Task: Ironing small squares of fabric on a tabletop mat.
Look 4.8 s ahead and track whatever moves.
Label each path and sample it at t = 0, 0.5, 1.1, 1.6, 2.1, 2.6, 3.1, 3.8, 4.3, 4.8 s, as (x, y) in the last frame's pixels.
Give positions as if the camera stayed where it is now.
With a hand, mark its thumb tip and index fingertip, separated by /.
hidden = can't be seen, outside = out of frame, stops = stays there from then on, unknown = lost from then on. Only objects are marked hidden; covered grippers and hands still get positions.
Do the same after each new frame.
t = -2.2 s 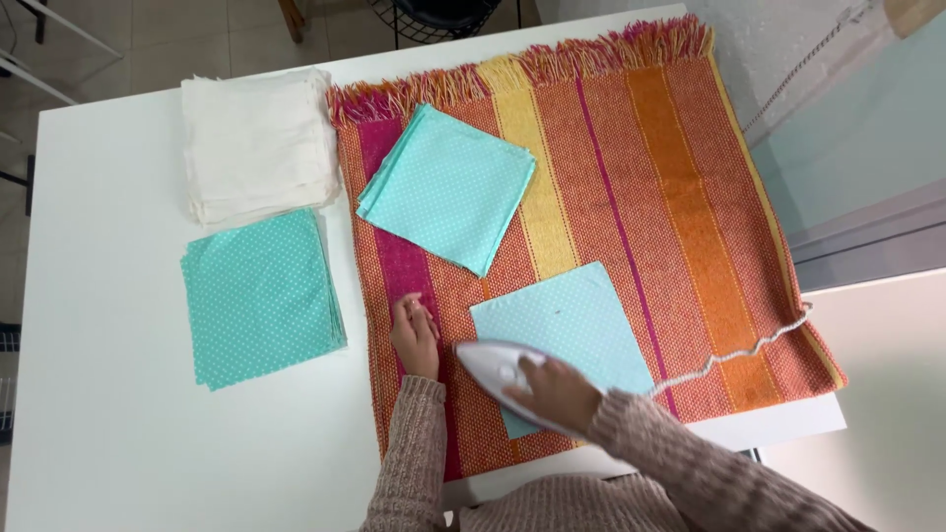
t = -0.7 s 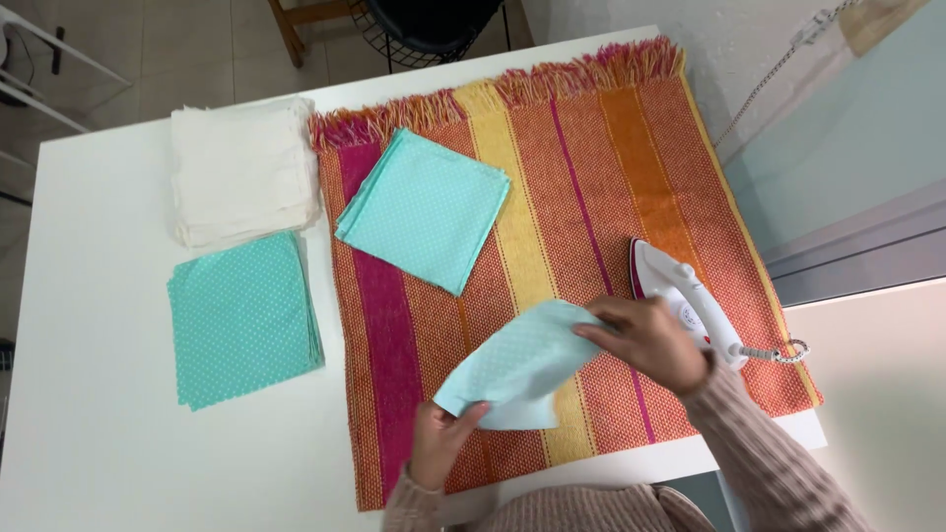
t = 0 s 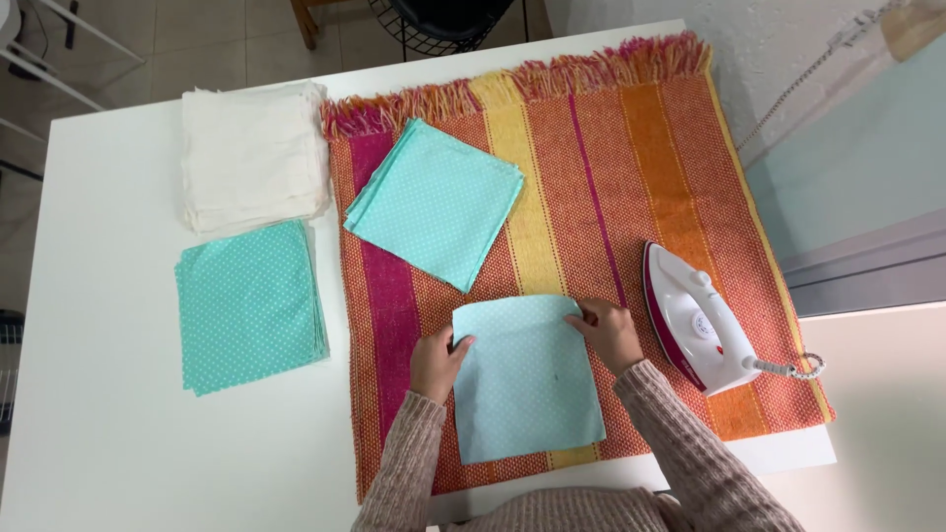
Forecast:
white and magenta iron: (698, 321) (698, 321) (698, 321) (698, 321) (698, 321) (698, 321) (690, 314) (641, 306) (629, 288) (615, 280)
left hand: (472, 337)/(450, 355) (461, 308)/(459, 302) (453, 311)/(457, 309) (508, 310)/(515, 296) (553, 296)/(556, 294) (552, 293)/(560, 292) (553, 292)/(563, 290) (550, 293)/(557, 286) (532, 299)/(536, 296) (516, 302)/(520, 298)
right hand: (568, 318)/(574, 310) (567, 293)/(567, 285) (571, 293)/(571, 287) (569, 293)/(570, 287) (571, 293)/(568, 287) (575, 291)/(571, 286) (687, 300)/(703, 312) (629, 311)/(649, 305) (625, 302)/(640, 286) (612, 299)/(624, 279)

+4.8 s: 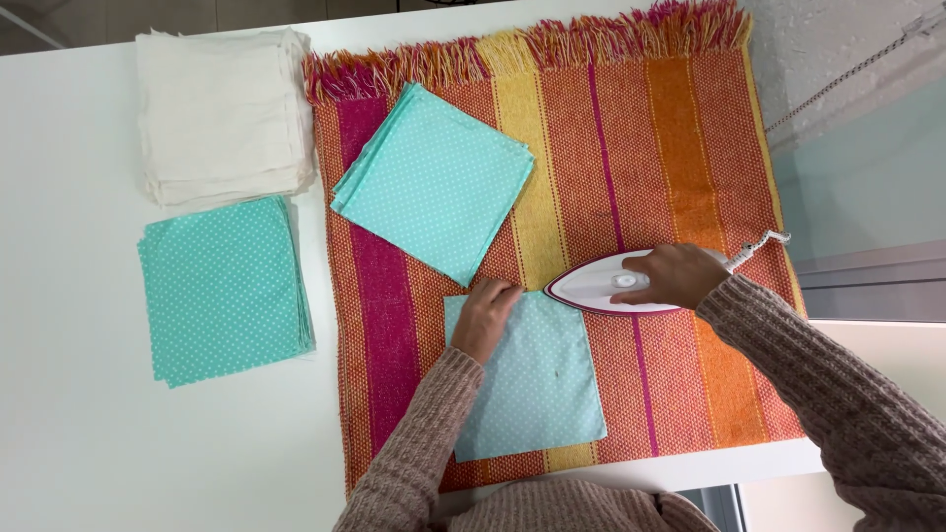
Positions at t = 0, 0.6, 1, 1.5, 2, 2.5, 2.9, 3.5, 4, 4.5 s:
white and magenta iron: (628, 282) (618, 278) (615, 279) (586, 279) (566, 282) (538, 286) (520, 290) (513, 291) (526, 290) (549, 292)
left hand: (514, 293)/(518, 289) (451, 303)/(452, 295) (446, 309)/(454, 304) (442, 307)/(452, 301) (442, 306)/(450, 301) (438, 305)/(446, 301) (414, 310)/(424, 299) (408, 308)/(414, 289) (433, 316)/(439, 295) (433, 314)/(443, 295)
right hand: (621, 299)/(634, 275) (610, 295)/(621, 270) (606, 297)/(620, 273) (574, 297)/(591, 274) (550, 298)/(567, 275) (520, 302)/(542, 280) (503, 304)/(522, 280) (494, 308)/(514, 281) (508, 306)/(528, 280) (530, 307)/(546, 279)

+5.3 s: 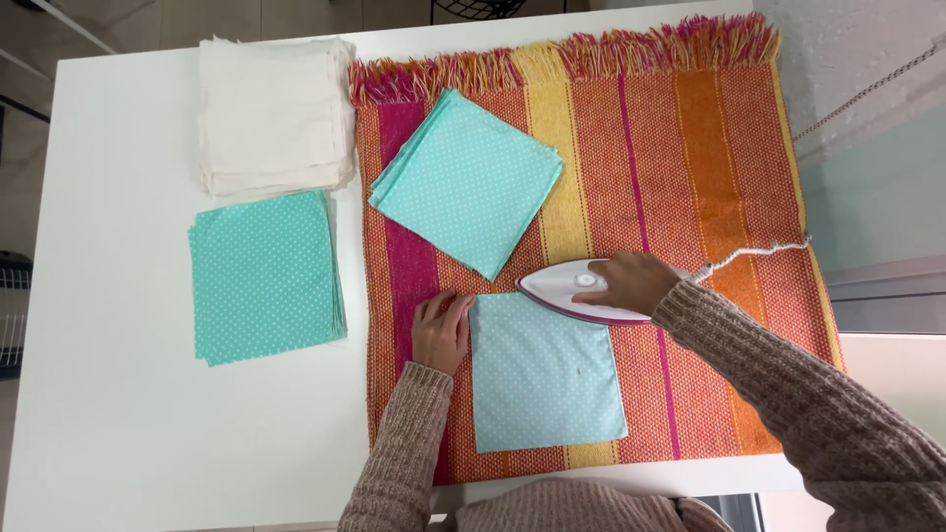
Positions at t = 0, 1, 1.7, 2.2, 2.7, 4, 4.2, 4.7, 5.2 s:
white and magenta iron: (599, 291) (641, 289) (535, 296) (527, 295) (543, 298) (720, 302) stops
left hand: (463, 307)/(473, 292) (460, 307)/(471, 292) (417, 298)/(413, 278) (417, 298)/(412, 278) (442, 303)/(444, 279) (516, 350)/(526, 340) (589, 442)/(589, 432) (612, 438)/(615, 432) (609, 434)/(618, 435)
right hand: (577, 300)/(596, 277) (623, 297)/(637, 274) (510, 309)/(528, 281) (501, 306)/(520, 280) (515, 306)/(536, 281) (655, 361)/(656, 354) (621, 438)/(627, 430) (634, 434)/(635, 432) (626, 428)/(632, 423)

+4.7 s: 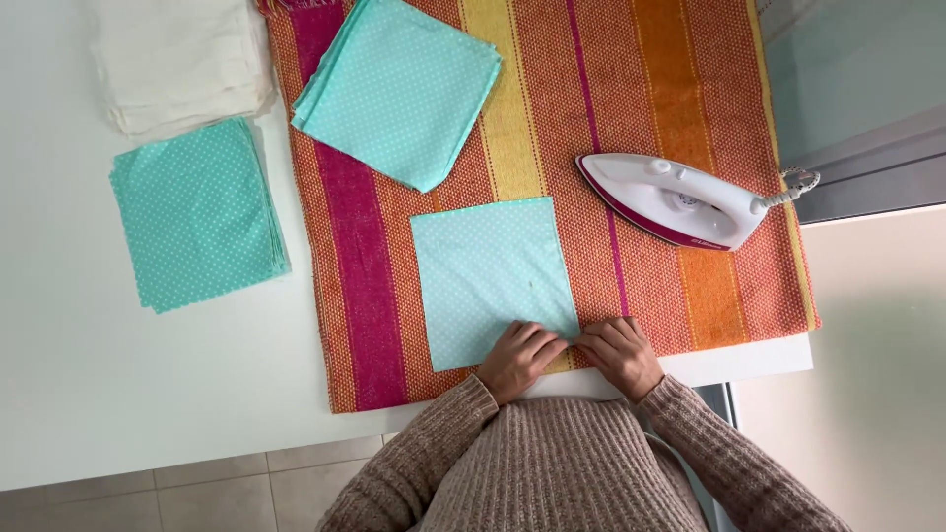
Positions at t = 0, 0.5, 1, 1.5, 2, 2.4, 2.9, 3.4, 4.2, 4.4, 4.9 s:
white and magenta iron: (673, 201) (673, 201) (673, 201) (673, 201) (685, 326) (679, 344) (653, 346) (633, 349) (604, 354) (591, 354) (581, 353)
left hand: (560, 348)/(563, 342) (556, 345)/(565, 345) (558, 345)/(572, 344) (557, 344)/(571, 342) (556, 342)/(573, 338) (558, 344)/(574, 340) (537, 345)/(534, 334) (532, 348)/(528, 333) (500, 351)/(487, 356) (486, 351)/(478, 354) (438, 357)/(431, 357)
right hand: (580, 342)/(582, 340) (577, 338)/(583, 333) (584, 337)/(586, 327) (654, 184)/(677, 162) (672, 340)/(690, 320) (664, 364)/(683, 339) (637, 364)/(656, 342) (614, 369)/(635, 346) (583, 378)/(602, 352) (573, 379)/(594, 356) (560, 377)/(582, 352)

